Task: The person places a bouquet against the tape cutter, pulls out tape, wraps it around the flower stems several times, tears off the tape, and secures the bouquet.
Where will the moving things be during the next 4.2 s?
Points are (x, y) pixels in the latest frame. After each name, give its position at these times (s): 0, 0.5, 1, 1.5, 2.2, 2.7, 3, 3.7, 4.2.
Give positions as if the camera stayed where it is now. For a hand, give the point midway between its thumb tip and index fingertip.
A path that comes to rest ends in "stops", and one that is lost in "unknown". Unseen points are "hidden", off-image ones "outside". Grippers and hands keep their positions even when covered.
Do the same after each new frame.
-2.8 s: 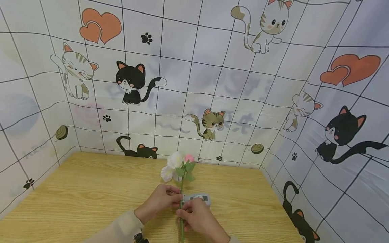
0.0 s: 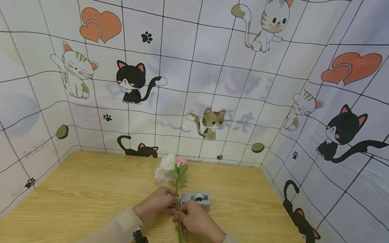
bouquet of white, pink and green flowers: (177, 189) (176, 185) (175, 182) (175, 181) (175, 181) (173, 182) (173, 182) (173, 183) (177, 184)

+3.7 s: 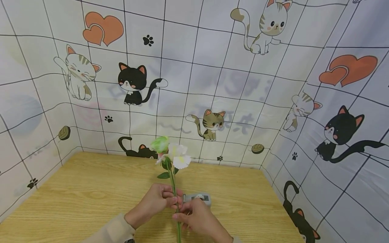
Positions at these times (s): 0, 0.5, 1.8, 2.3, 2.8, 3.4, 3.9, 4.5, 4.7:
bouquet of white, pink and green flowers: (174, 183) (177, 184) (181, 184) (186, 184) (198, 181) (215, 180) (225, 182) (228, 185) (229, 186)
left hand: (183, 198) (186, 200) (187, 198) (179, 193) (167, 191) (153, 190) (145, 190) (138, 190) (137, 191)
right hand: (176, 218) (179, 220) (184, 219) (189, 216) (201, 209) (218, 203) (227, 203) (231, 204) (232, 204)

